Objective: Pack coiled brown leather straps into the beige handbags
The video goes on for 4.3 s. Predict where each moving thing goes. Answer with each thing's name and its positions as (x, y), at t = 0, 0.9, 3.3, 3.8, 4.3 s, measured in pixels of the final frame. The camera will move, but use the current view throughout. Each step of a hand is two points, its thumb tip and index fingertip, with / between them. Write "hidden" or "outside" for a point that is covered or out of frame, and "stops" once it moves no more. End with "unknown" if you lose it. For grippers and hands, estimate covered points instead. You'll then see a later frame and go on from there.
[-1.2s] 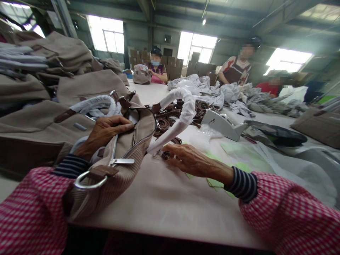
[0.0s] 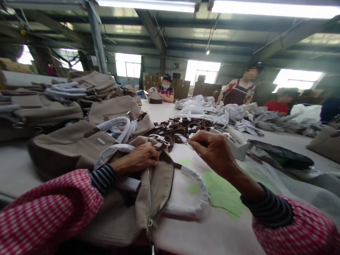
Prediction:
beige handbag with wrapped handles: (139, 198) (132, 201) (133, 182) (134, 183) (134, 186)
coiled brown leather strap: (195, 140) (189, 173) hidden hidden hidden
left hand: (157, 163)/(156, 166) (153, 161)/(149, 164) (157, 160)/(159, 160) (156, 159)/(157, 159) (156, 161)/(156, 161)
right hand: (190, 143)/(189, 145) (159, 168)/(160, 171) unknown

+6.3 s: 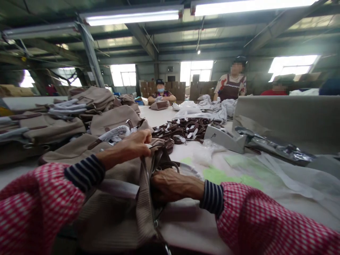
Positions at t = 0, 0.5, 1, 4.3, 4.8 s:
beige handbag with wrapped handles: (130, 202) (132, 173) (129, 189) (167, 113) (167, 113)
beige handbag with wrapped handles: (77, 149) (77, 149) (77, 149) (81, 160) (111, 178)
left hand: (146, 153)/(147, 144) (144, 152)/(140, 144) (147, 154)/(140, 145) (92, 166)/(93, 167) (113, 199)/(122, 195)
right hand: (156, 196)/(161, 192) (147, 196)/(147, 187) (161, 189)/(160, 187) (135, 139)/(140, 145) (154, 159)/(153, 151)

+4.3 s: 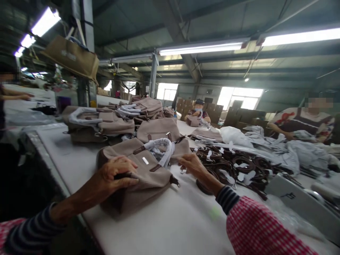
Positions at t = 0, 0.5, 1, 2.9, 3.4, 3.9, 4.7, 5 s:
beige handbag with wrapped handles: (135, 172) (185, 244) (190, 233) (177, 247) (168, 237) (170, 240) (173, 248) (175, 254)
left hand: (137, 178)/(136, 179) outside (177, 226)/(167, 221) (191, 204)/(186, 212) (187, 197)/(192, 194) (188, 193)/(195, 195) (186, 188)/(198, 189) (188, 189)/(199, 197)
right hand: (177, 159)/(179, 167) (216, 210)/(207, 191) (240, 211)/(241, 219) (220, 248)/(221, 254) (197, 198)/(198, 200) (199, 195)/(198, 191) (202, 200)/(200, 200) (199, 215)/(207, 225)

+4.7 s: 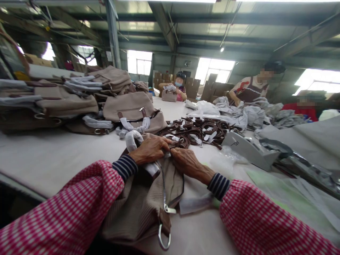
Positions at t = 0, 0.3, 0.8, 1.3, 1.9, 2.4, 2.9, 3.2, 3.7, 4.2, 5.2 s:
beige handbag with wrapped handles: (148, 195) (146, 197) (147, 193) (152, 192) (151, 193) (153, 190) (152, 191) (151, 194) (146, 193) (141, 195) (142, 198)
small green paper tag: hidden hidden hidden hidden (202, 159) (172, 163) (171, 162) (170, 160) hidden hidden (171, 157)
left hand: (159, 154)/(170, 152) (161, 154)/(171, 157) (168, 167)/(167, 168) (171, 165)/(167, 168) (170, 163)/(164, 170) (170, 163)/(165, 172) (169, 164)/(166, 174) (168, 163)/(166, 172) (169, 164)/(169, 173) unknown
right hand: (174, 159)/(173, 160) (171, 169)/(176, 174) (170, 169)/(170, 170) (205, 162)/(200, 160) (205, 161)/(204, 159) (171, 160)/(175, 161) (171, 155)/(175, 155) (171, 157)/(172, 159) (167, 156)/(168, 158) (169, 160)/(168, 164) (174, 173)/(168, 170)

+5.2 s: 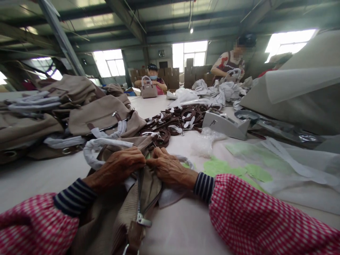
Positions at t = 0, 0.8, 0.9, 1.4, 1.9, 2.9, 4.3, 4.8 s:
beige handbag with wrapped handles: (121, 205) (124, 200) (126, 199) (126, 199) (133, 187) (133, 197) (138, 181) (137, 187)
coiled brown leather strap: hidden hidden hidden hidden hidden hidden (173, 127) (194, 130)
right hand: (155, 169)/(149, 168) (154, 169)/(147, 165) (156, 167)/(148, 164) (157, 172)/(147, 167) (159, 173)/(147, 169) (153, 185)/(153, 183) (175, 134)/(174, 134) (209, 137)/(200, 138)

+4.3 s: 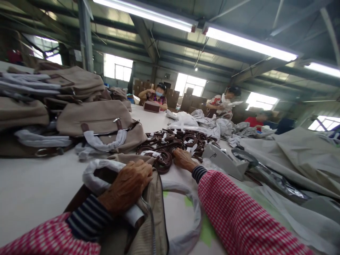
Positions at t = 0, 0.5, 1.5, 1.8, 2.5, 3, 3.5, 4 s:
beige handbag with wrapped handles: (130, 216) (127, 225) (126, 222) (125, 221) (122, 233) (125, 232) (125, 235) (130, 232)
coiled brown leather strap: (174, 149) (200, 160) (185, 172) stops
right hand: (177, 158)/(175, 157) (216, 173)/(207, 172) (242, 205)/(236, 208) (224, 190)/(219, 189) (224, 229)/(225, 241) (220, 196)/(230, 211) (214, 191)/(220, 200) (186, 181)/(189, 182)

